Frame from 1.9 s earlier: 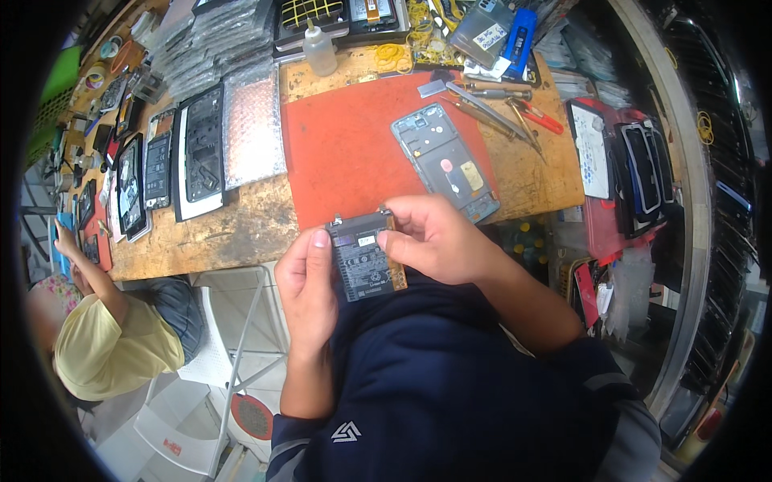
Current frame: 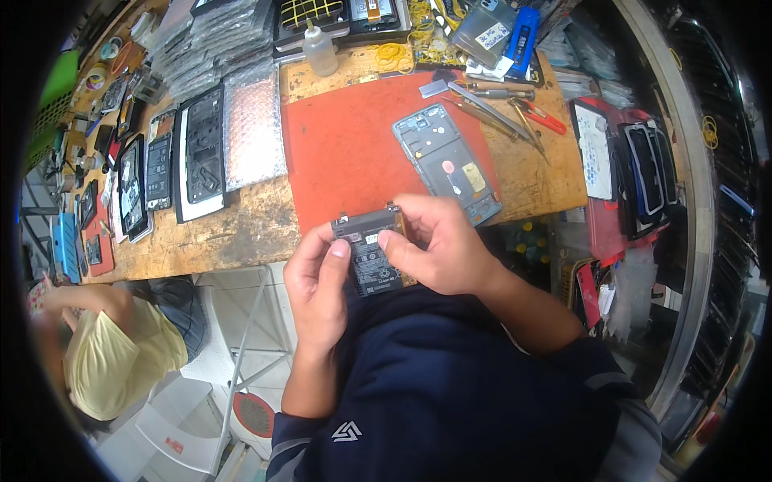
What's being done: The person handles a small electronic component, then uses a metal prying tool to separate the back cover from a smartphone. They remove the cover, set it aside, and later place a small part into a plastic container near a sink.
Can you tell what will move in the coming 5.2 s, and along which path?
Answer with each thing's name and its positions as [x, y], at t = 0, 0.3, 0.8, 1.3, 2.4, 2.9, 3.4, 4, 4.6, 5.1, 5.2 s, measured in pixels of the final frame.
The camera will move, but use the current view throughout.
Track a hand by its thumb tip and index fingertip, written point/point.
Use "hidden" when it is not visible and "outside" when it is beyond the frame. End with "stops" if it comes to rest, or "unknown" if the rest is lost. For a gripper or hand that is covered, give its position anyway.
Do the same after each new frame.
black phone battery: [375, 251] [375, 245] [370, 247] [368, 248] [348, 231] [347, 234] [350, 237] [352, 246] [349, 243] [356, 240] [357, 242]
left hand: [347, 240]/[352, 223] [348, 239]/[355, 221] [337, 234]/[343, 214] [350, 235]/[349, 219] [290, 223]/[324, 206] [336, 224]/[329, 212] [345, 226]/[334, 212] [338, 250]/[332, 234] [341, 239]/[330, 222] [306, 230]/[322, 208] [316, 233]/[326, 209]
right hand: [377, 241]/[387, 245] [372, 239]/[380, 237] [381, 233]/[397, 241] [370, 233]/[384, 244] [381, 247]/[370, 232] [380, 253]/[371, 239] [379, 258]/[369, 246] [389, 265]/[384, 249] [384, 268]/[378, 249] [390, 258]/[378, 242] [391, 258]/[380, 243]

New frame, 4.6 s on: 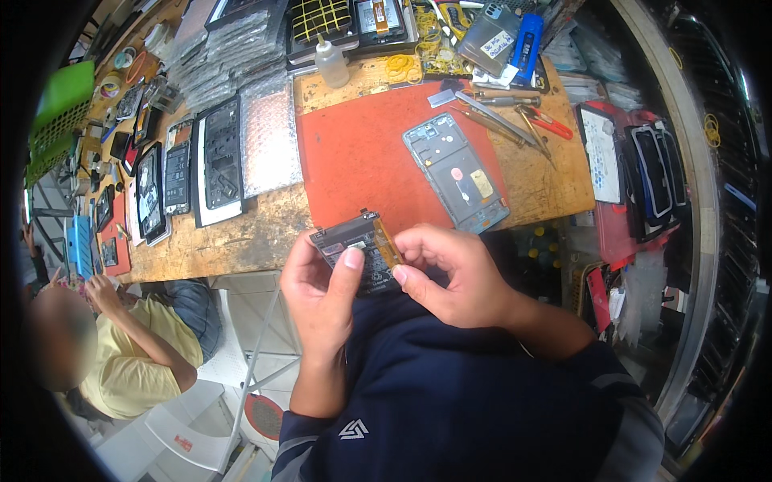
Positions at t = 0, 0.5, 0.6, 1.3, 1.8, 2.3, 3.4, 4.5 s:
black phone battery: [362, 252] [369, 249] [370, 250] [377, 257] [382, 259] [360, 238] [359, 175] [359, 175]
left hand: [355, 248]/[345, 231] [321, 240]/[337, 219] [331, 242]/[340, 220] [344, 252]/[349, 227] [346, 250]/[355, 225] [314, 233]/[323, 213] [312, 224]/[310, 210] [408, 214]/[410, 209]
right hand: [396, 275]/[390, 257] [402, 266]/[390, 251] [402, 266]/[392, 252] [401, 263]/[404, 258] [404, 265]/[408, 259] [401, 264]/[391, 256] [461, 240]/[493, 183] [465, 178]/[469, 168]

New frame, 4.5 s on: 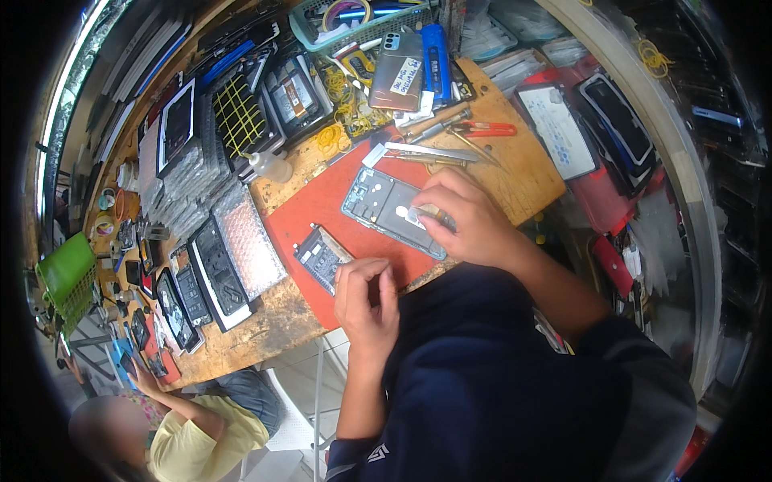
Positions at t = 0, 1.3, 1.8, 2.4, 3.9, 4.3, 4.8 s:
small black piece with yellow label: [428, 212] [423, 202] [424, 211] [434, 205] [455, 146] stops
left hand: [385, 270]/[382, 267] [406, 222]/[405, 219] [330, 281]/[324, 278] [388, 236]/[382, 230] [292, 282]/[288, 286] [286, 287]/[289, 290] [281, 283]/[280, 287]
right hand: [424, 219]/[423, 209] [429, 212]/[413, 200] [423, 219]/[419, 203] [441, 204]/[436, 194] [455, 196]/[452, 189] [626, 228]/[595, 155] [553, 113]/[543, 119]

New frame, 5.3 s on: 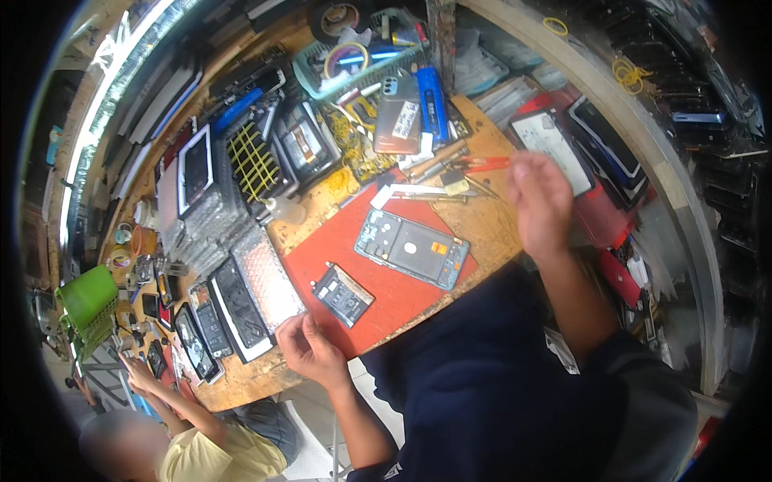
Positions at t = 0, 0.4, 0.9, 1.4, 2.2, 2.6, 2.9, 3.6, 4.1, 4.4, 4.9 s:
left hand: [305, 317]/[306, 321] [303, 318]/[302, 317] [308, 317]/[310, 323] [300, 319]/[296, 312] [452, 349]/[454, 341] [299, 336]/[291, 332] [275, 321]/[268, 316] [211, 293]/[203, 287] [189, 260]/[181, 251] [196, 228]/[188, 220] [198, 218]/[191, 209]
right hand: [515, 170]/[513, 161] [488, 183]/[484, 182] [483, 192]/[477, 189] [493, 185]/[488, 185] [497, 178]/[493, 174] [494, 178]/[490, 176] [485, 184]/[482, 185] [472, 193]/[472, 194] [470, 194]/[467, 194] [465, 191]/[462, 192] [467, 186]/[466, 186]

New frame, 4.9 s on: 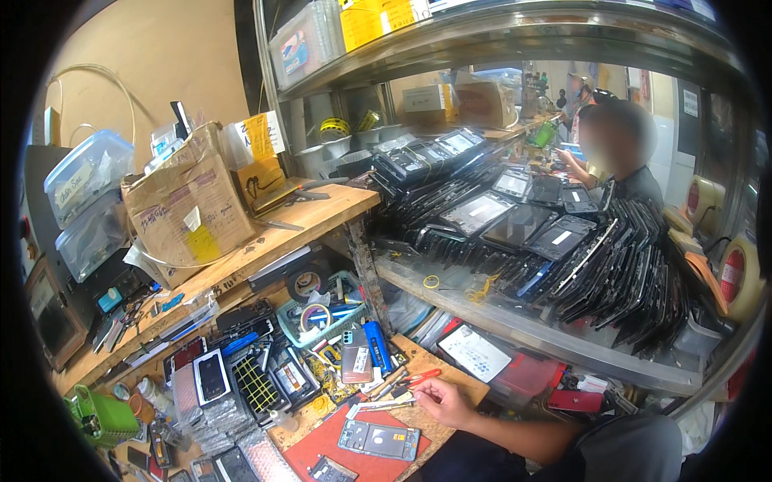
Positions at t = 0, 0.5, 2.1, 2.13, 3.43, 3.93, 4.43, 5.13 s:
gray-blue phone chassis: [379, 440] [379, 440] [379, 440] [379, 440] [386, 458] [369, 476] [582, 268] hidden
left hand: [200, 412]/[193, 403] [202, 407]/[194, 397] [200, 438]/[191, 428] [202, 443]/[193, 433] [385, 477]/[380, 466] outside [403, 453]/[404, 455] [416, 472]/[419, 463]
right hand: [414, 394]/[414, 394] [413, 393]/[412, 396] [423, 399]/[423, 403] [424, 397]/[425, 402] outside/[416, 450] [413, 466]/[404, 472] [616, 335]/[627, 316] [549, 367]/[553, 366]

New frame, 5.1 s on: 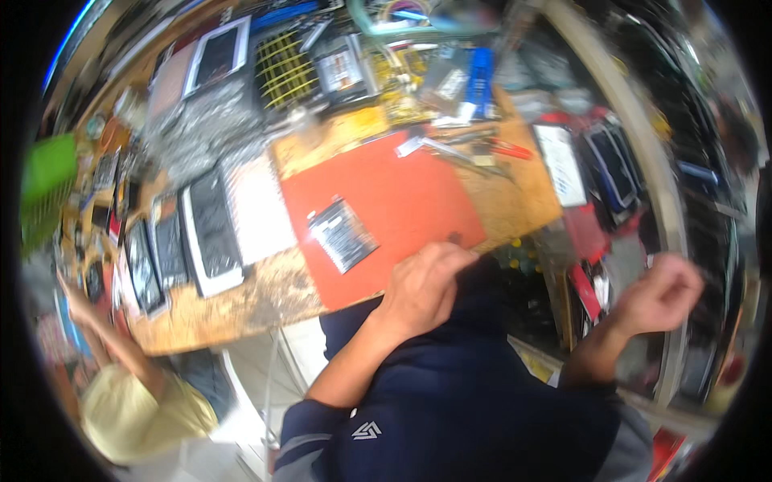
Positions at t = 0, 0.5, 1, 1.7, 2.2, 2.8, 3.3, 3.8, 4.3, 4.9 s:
black phone battery: [343, 235] [343, 235] [358, 273] [349, 275] [179, 144] [170, 91] [162, 88] stops
shiny phone back cover with white label: [444, 80] [444, 80] [444, 80] [444, 80] [444, 80] [444, 80] [444, 80] [449, 60] [407, 179] [391, 232]
left hand: [445, 273]/[460, 264] [349, 297]/[341, 277] [331, 271]/[325, 254] [345, 261]/[343, 251] [187, 161]/[185, 149] [147, 117]/[146, 100] [307, 257]/[306, 247] [312, 258]/[311, 251] [297, 248]/[281, 235] [398, 277]/[390, 223]
right hand: [666, 266]/[666, 267] [372, 248]/[367, 206] [389, 278]/[383, 275] [384, 277]/[379, 276] [390, 218]/[391, 213] [386, 230]/[389, 225] [384, 235]/[387, 230] [443, 89]/[450, 80] [466, 177]/[457, 159] [431, 271]/[430, 253]

